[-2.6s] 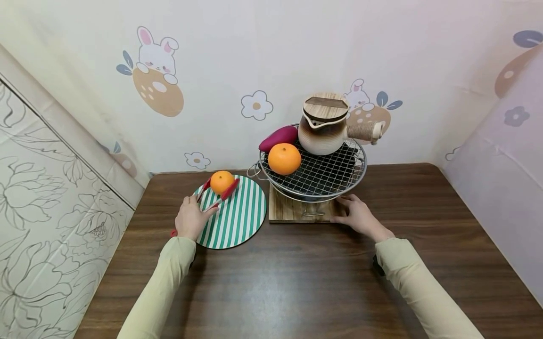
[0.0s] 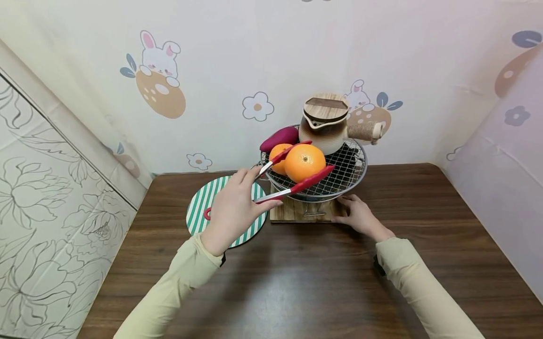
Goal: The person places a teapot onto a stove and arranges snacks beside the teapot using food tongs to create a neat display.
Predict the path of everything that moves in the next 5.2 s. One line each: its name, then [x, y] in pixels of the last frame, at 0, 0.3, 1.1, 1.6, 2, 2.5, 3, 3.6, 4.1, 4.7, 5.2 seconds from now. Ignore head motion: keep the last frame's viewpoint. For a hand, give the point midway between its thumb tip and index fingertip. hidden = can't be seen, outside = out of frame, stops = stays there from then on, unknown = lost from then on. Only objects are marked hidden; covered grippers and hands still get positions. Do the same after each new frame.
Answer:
orange: [305, 163] [317, 168] [323, 174] stops
red-tipped metal food tongs: [275, 182] [286, 184] [295, 188] [296, 187] [296, 186] [283, 178] [241, 175] [203, 185] [185, 192] [171, 199] [168, 202]
left hand: [278, 187] [291, 189] [300, 191] [301, 190] [302, 188] [290, 180] [249, 177] [210, 189] [192, 198] [175, 203] [173, 207]

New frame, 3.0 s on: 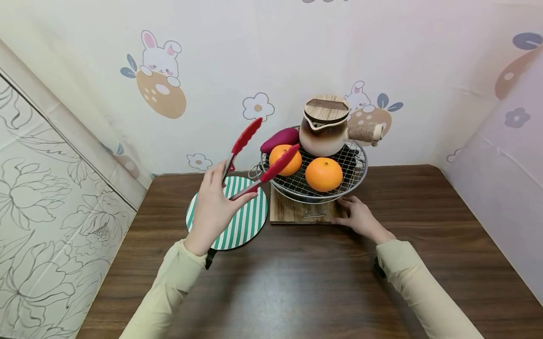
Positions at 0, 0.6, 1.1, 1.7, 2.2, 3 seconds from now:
red-tipped metal food tongs: [241, 176] [203, 186] [185, 193] [171, 199] [168, 203] [167, 206]
left hand: [249, 178] [210, 190] [192, 198] [175, 204] [173, 208] [172, 214]

